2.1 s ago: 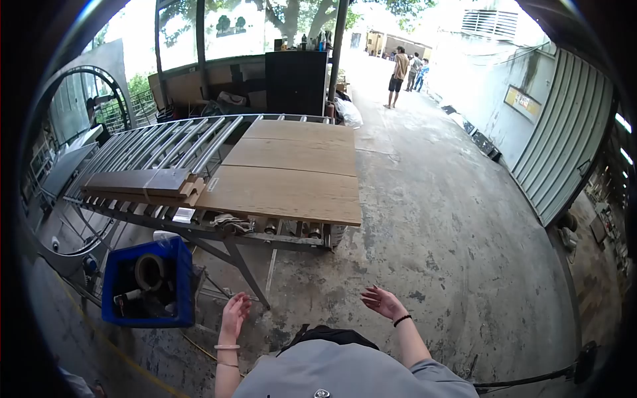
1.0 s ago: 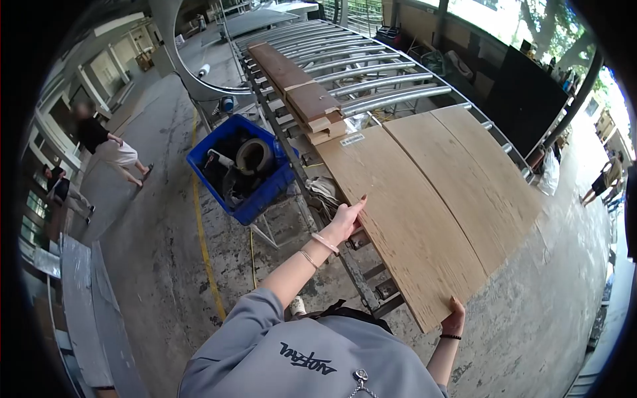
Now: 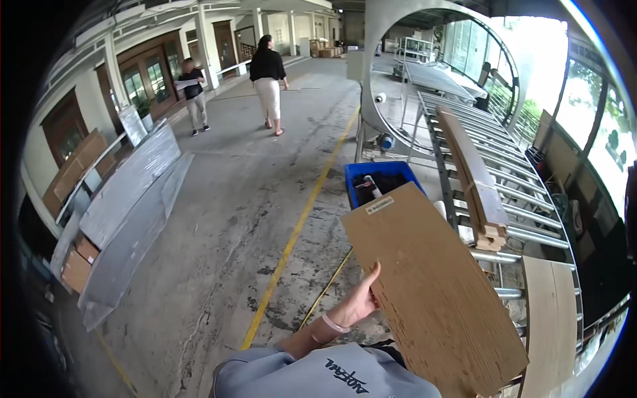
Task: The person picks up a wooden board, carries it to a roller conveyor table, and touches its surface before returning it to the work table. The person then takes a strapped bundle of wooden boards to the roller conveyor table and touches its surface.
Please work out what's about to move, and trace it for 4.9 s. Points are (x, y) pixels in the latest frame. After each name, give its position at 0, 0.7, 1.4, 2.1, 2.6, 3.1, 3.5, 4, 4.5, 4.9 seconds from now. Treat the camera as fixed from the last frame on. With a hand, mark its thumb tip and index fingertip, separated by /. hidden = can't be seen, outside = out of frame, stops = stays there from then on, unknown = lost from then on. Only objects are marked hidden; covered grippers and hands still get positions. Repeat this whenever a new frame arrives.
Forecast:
light wooden board with white label: (430, 289) (259, 192) (238, 135) (268, 99) (288, 84) (318, 76) (334, 68) (357, 56) (376, 50) (386, 50)
left hand: (379, 266)/(387, 269) (212, 206)/(218, 210) (213, 145)/(211, 152) (255, 104)/(254, 107) (274, 89)/(272, 91) (307, 82)/(306, 83) (322, 73)/(322, 75) (352, 64)/(353, 65) (367, 50)/(368, 50) (372, 43)/(374, 42)
right hand: (470, 372)/(468, 356) (325, 216)/(324, 212) (278, 132)/(276, 137) (294, 100)/(294, 103) (306, 84)/(305, 87) (331, 79)/(330, 81) (345, 67)/(344, 68) (362, 56)/(361, 56) (381, 50)/(383, 51) (390, 52)/(391, 52)

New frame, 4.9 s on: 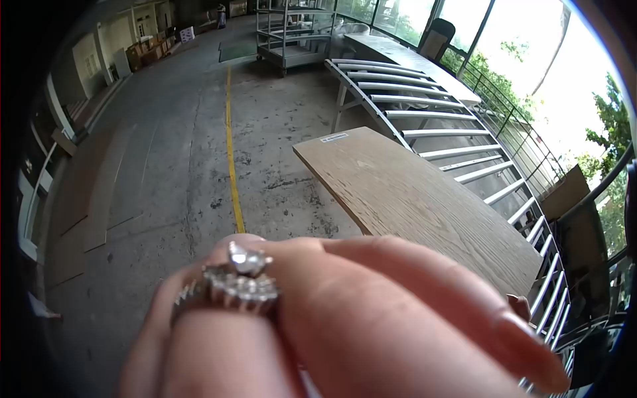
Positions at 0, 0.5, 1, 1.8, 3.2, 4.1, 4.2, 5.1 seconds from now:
light wooden board with white label: (423, 206) (409, 116) (405, 97) (386, 95) (376, 81) (404, 102) (408, 106) (447, 152)
left hand: outside (347, 55)/(367, 39) (356, 22)/(367, 17) (365, 81)/(358, 74) (355, 66)/(349, 61) (380, 84)/(370, 78) (383, 88)/(373, 81) (416, 130)/(410, 115)
right hand: (509, 317)/(511, 300) (477, 159)/(470, 158) (440, 114)/(437, 113) (427, 128)/(426, 129) (375, 94)/(377, 87) (392, 113)/(405, 112) (397, 117)/(410, 117) (441, 176)/(456, 177)

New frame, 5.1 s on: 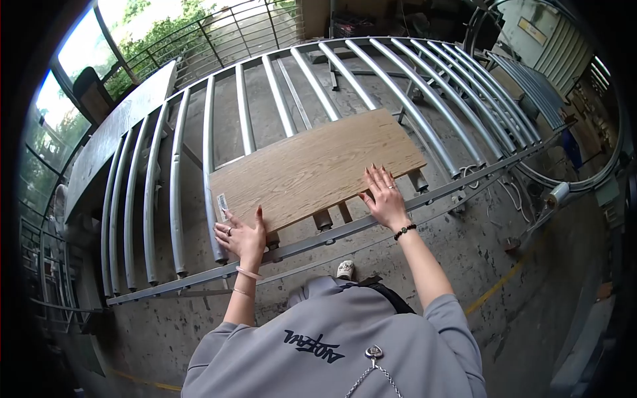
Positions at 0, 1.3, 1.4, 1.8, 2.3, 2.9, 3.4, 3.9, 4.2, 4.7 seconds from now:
light wooden board with white label: (317, 169) (447, 133) (452, 132) (476, 126) (499, 120) (518, 120) (527, 119) stops
left hand: (258, 212)/(221, 212) (408, 179)/(372, 147) (417, 177)/(381, 146) (453, 162)/(420, 135) (484, 148)/(460, 125) (507, 140)/(487, 120) (519, 135)/(501, 115) (522, 135)/(509, 116) stops
right hand: (360, 196)/(366, 171) (467, 156)/(474, 141) (472, 155)/(477, 141) (492, 149)/(496, 136) (512, 142)/(515, 131) (528, 139)/(529, 130) (535, 136)/(536, 127) (545, 134)/(543, 137) (546, 133)/(544, 132) (541, 129)/(538, 127)

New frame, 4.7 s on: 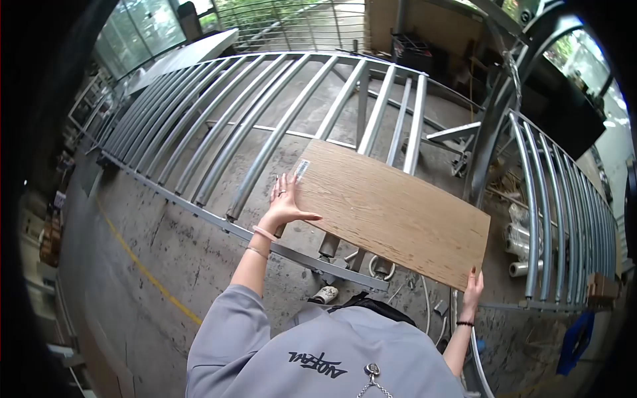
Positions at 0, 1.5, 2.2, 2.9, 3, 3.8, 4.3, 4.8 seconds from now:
light wooden board with white label: (396, 211) (298, 177) (216, 154) (187, 147) (183, 146) (156, 140) (145, 136) (153, 135)
right hand: (472, 270)/(474, 263) (375, 225)/(392, 218) (285, 190)/(304, 184) (235, 169)/(249, 162) (226, 169)/(239, 160) (182, 152)/(188, 143) (168, 146)/(172, 137) (155, 143)/(159, 135)

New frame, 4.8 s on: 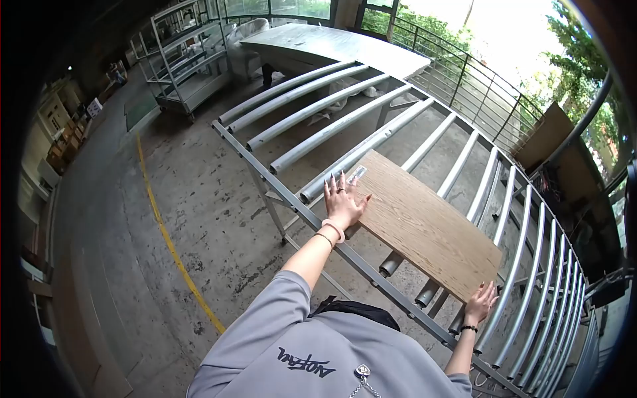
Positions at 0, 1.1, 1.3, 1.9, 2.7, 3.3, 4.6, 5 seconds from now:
light wooden board with white label: (426, 225) (336, 151) (319, 137) (299, 124) (298, 121) (324, 137) (407, 204) (439, 232)
right hand: (481, 288)/(493, 281) (387, 202)/(404, 197) (372, 189)/(390, 185) (344, 171)/(363, 171) (345, 164)/(362, 163) (338, 184)/(358, 177) (396, 256)/(418, 247) (431, 284)/(448, 275)

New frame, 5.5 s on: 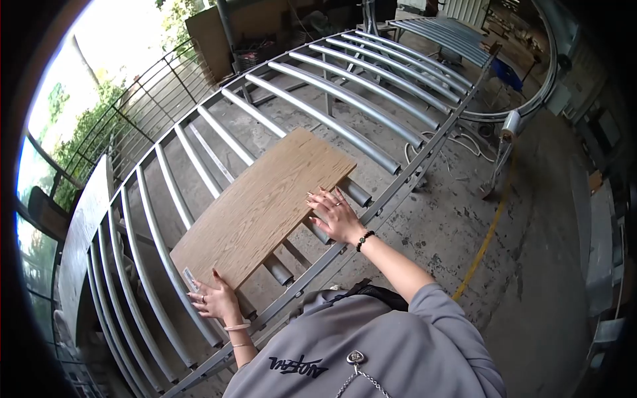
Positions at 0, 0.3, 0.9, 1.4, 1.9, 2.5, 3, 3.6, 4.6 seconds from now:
light wooden board with white label: (261, 207) (290, 179) (338, 143) (387, 108) (411, 90) (430, 80) (443, 72) (446, 69) (452, 64)
left hand: (215, 273)/(191, 280) (239, 248)/(213, 259) (284, 206)/(254, 219) unknown
right hand: (314, 220)/(309, 202) (342, 194)/(338, 176) (380, 162)/(375, 144) (416, 127)/(413, 113) (438, 106)/(436, 95) (453, 93)/(450, 84) (463, 83)/(463, 74) (467, 71)/(466, 73) (469, 67)/(466, 68)

